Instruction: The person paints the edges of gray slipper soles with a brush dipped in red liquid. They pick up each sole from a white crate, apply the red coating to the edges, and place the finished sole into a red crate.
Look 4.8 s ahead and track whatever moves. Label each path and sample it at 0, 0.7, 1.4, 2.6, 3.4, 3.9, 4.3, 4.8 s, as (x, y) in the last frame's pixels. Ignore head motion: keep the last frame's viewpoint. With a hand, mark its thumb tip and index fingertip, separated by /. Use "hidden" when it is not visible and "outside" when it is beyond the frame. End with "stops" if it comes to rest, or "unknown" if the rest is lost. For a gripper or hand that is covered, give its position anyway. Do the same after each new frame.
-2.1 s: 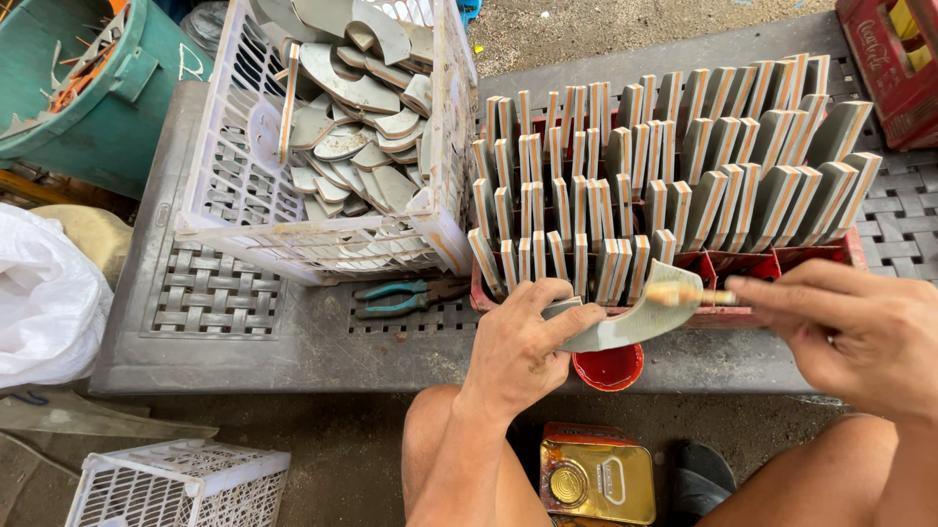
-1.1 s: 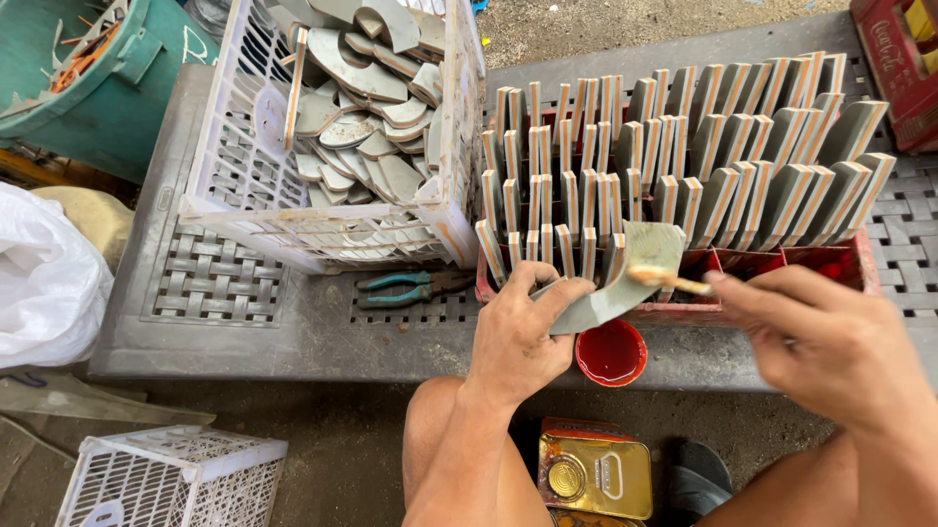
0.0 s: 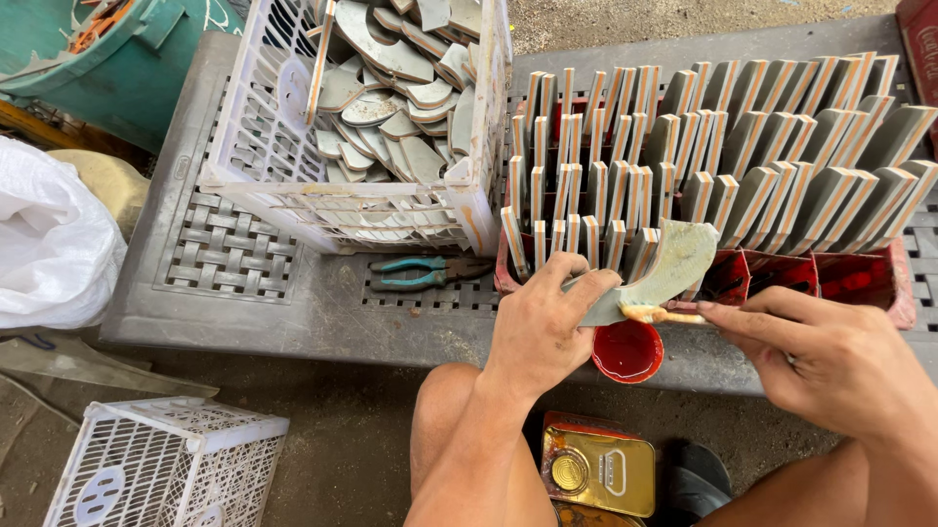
glue-coated toothbrush: (677, 316) (702, 310) (777, 231) outside outside outside outside outside
curved gray sole piece: (660, 284) (653, 280) (660, 275) (748, 260) (742, 207) hidden hidden hidden
left hand: (586, 316)/(612, 277) (591, 312)/(604, 276) (591, 309)/(605, 278) (689, 273)/(695, 223) (725, 228)/(742, 191) (682, 262)/(727, 209) (691, 250)/(735, 219) (709, 250)/(752, 228)
right hand: (739, 338)/(711, 310) (748, 335)/(718, 303) (793, 283)/(783, 253) outside outside outside outside outside

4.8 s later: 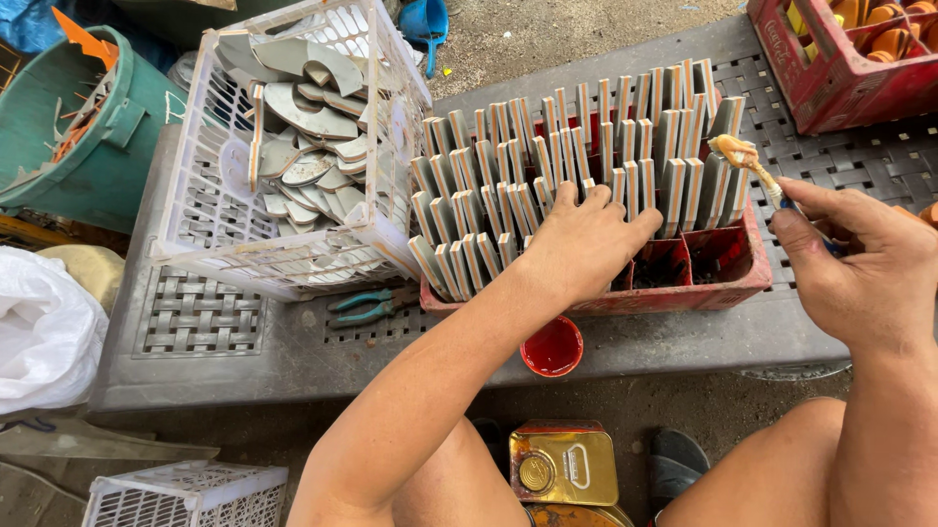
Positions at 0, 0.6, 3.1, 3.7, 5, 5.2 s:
glue-coated toothbrush: (764, 177) (757, 181) (681, 215) (656, 239) (567, 376) (571, 372)
curved gray sole piece: hidden hidden (203, 246) (402, 373) (460, 302) (465, 301)
left hand: (607, 249)/(640, 224) (601, 253)/(636, 219) (142, 255)/(168, 258) (390, 414)/(358, 361) (472, 353)/(462, 334) (476, 357)/(466, 338)
right hand: (778, 215)/(788, 178) (772, 218)/(782, 187) (686, 258)/(685, 248) (670, 270)/(662, 251) (597, 409)/(585, 377) (597, 404)/(591, 379)

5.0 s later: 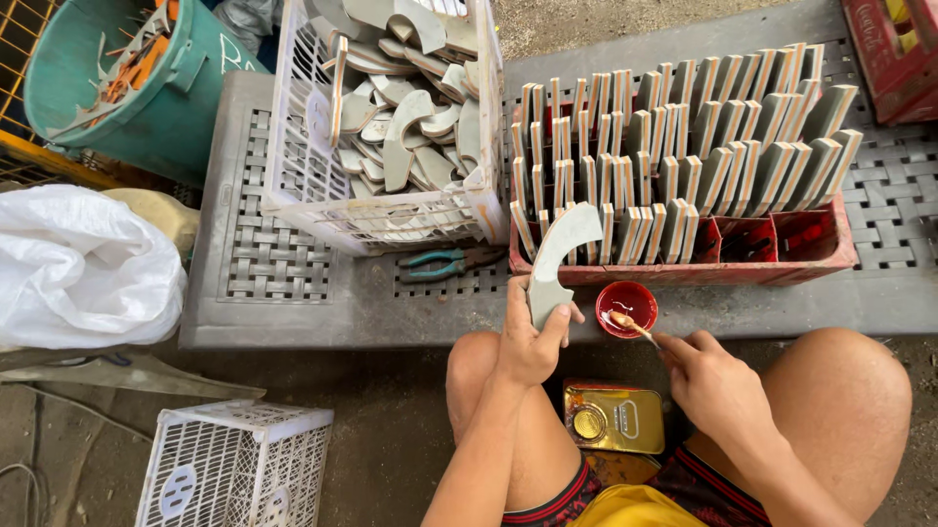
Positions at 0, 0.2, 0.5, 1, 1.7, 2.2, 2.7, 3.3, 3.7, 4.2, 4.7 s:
glue-coated toothbrush: (642, 331) (646, 327) (640, 339) (657, 280) (595, 298) (603, 275) (650, 252) (615, 294) (617, 298) (616, 304) (617, 295)
curved gray sole piece: (551, 255) (553, 255) (560, 258) (576, 263) (576, 266) (565, 264) (565, 257) (591, 273) (589, 274) (581, 274) (576, 268)
left hand: (564, 304)/(551, 286) (565, 308)/(552, 291) (568, 311)/(556, 292) (578, 319)/(571, 300) (584, 324)/(576, 300) (577, 320)/(566, 298) (573, 318)/(564, 297) (586, 327)/(584, 303) (589, 328)/(586, 302) (586, 325)/(582, 301) (581, 322)/(575, 299)
right hand: (674, 361)/(660, 332) (673, 357)/(665, 334) (664, 365)/(658, 352) (674, 315)/(678, 289) (624, 318)/(612, 291) (623, 304)/(626, 274) (650, 287)/(657, 260) (663, 319)/(636, 296) (680, 324)/(642, 296) (661, 325)/(640, 299) (640, 320)/(625, 291)

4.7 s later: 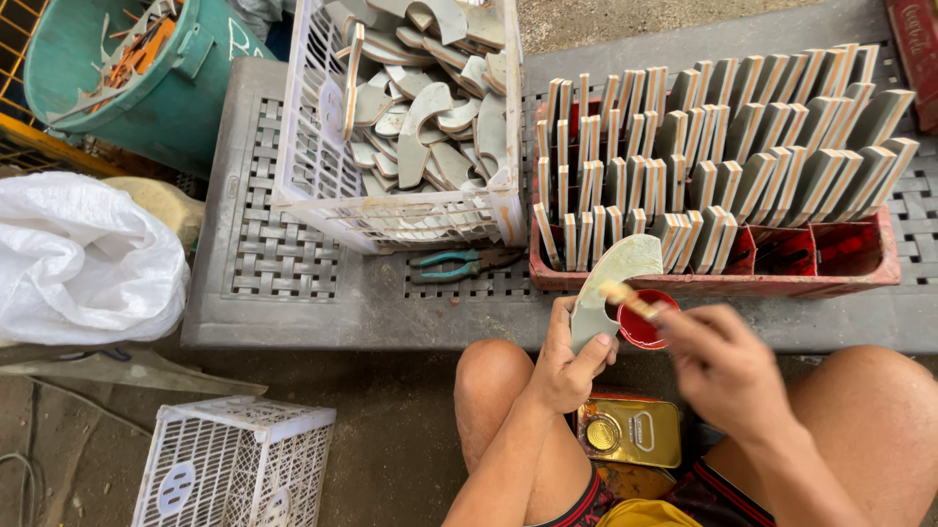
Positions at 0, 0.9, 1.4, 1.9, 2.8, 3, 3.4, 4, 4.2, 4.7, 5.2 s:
glue-coated toothbrush: (645, 309) (705, 307) (697, 355) (720, 305) (687, 350) (661, 373) (686, 372) (683, 348) (713, 337) (783, 251) (838, 271)
curved gray sole piece: (601, 278) (650, 328) (652, 334) (648, 362) (646, 331) (646, 333) (652, 333) (647, 329) (647, 333) (646, 346) (646, 281)
left hand: (605, 335)/(598, 310) (608, 370)/(613, 328) (597, 375)/(611, 340) (585, 384)/(608, 354) (596, 368)/(602, 330) (600, 365)/(605, 328) (601, 366)/(607, 332) (596, 362)/(605, 327) (597, 365)/(604, 331) (598, 378)/(605, 342) (605, 331)/(590, 251)
right hand: (669, 336)/(655, 306) (745, 343)/(736, 317) (754, 366)/(736, 335) (759, 341)/(746, 316) (725, 377)/(710, 344) (715, 396)/(694, 359) (728, 391)/(699, 356) (727, 372)/(722, 345) (744, 363)/(740, 336) (814, 291)/(821, 270) (842, 301)/(854, 289)

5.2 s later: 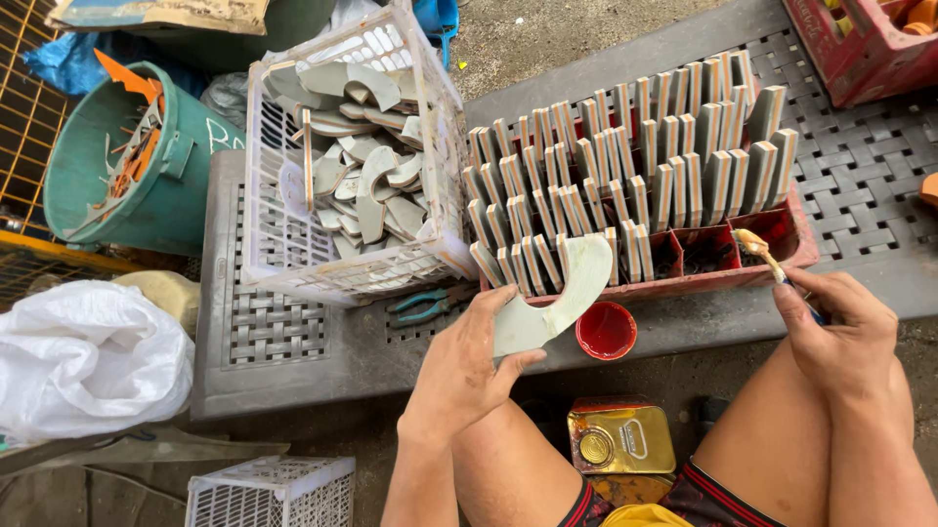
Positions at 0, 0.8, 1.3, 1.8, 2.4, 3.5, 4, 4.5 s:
glue-coated toothbrush: (771, 262) (771, 263) (769, 264) (770, 271) (778, 276) hidden hidden (675, 341)
curved gray sole piece: (569, 306) (616, 306) (657, 255) (663, 260) hidden (650, 268) stops
curved gray sole piece: (368, 186) (368, 186) (368, 186) (368, 186) (368, 186) (364, 192) (373, 194) (340, 243)
left hand: (539, 358)/(507, 288) (564, 347)/(581, 328) (665, 232)/(629, 217) (663, 262)/(647, 208) (666, 262)/(672, 225) (362, 211)/(352, 205) (379, 233)/(362, 227) (328, 297)/(311, 276)

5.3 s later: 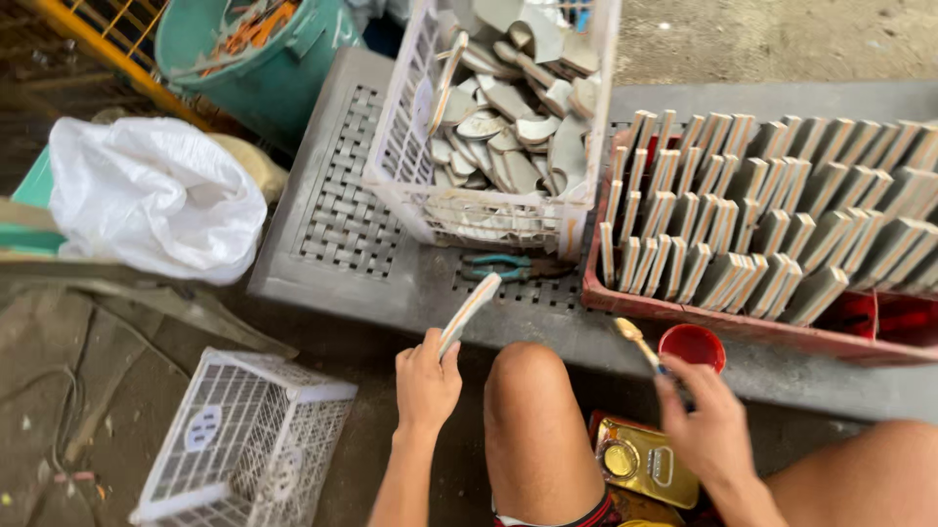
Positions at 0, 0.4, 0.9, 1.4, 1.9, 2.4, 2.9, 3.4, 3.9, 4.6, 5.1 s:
glue-coated toothbrush: (646, 351) (704, 368) (704, 383) (833, 393) (722, 363) (773, 325) (764, 331) (733, 348) (726, 379) (751, 335) (775, 350)
curved gray sole piece: (466, 312) (576, 302) (613, 318) (664, 309) (702, 329) (699, 322) (684, 312) (706, 321) (712, 338) (695, 320) (717, 362)
left hand: (459, 342)/(449, 335) (572, 355)/(577, 344) (607, 364)/(611, 356) (653, 362)/(650, 345) (690, 391)/(688, 366) (686, 389)/(683, 362) (683, 382)/(675, 360) (681, 383)/(683, 357) (686, 393)/(689, 367) (685, 386)/(681, 357) (652, 389)/(674, 354)
right hand: (663, 377)/(667, 352) (727, 393)/(729, 378) (724, 421)/(721, 402) (826, 428)/(820, 399) (753, 396)/(753, 365) (775, 373)/(785, 341) (765, 380)/(782, 343) (763, 392)/(758, 354) (791, 422)/(759, 378) (760, 385)/(770, 349) (819, 398)/(813, 366)

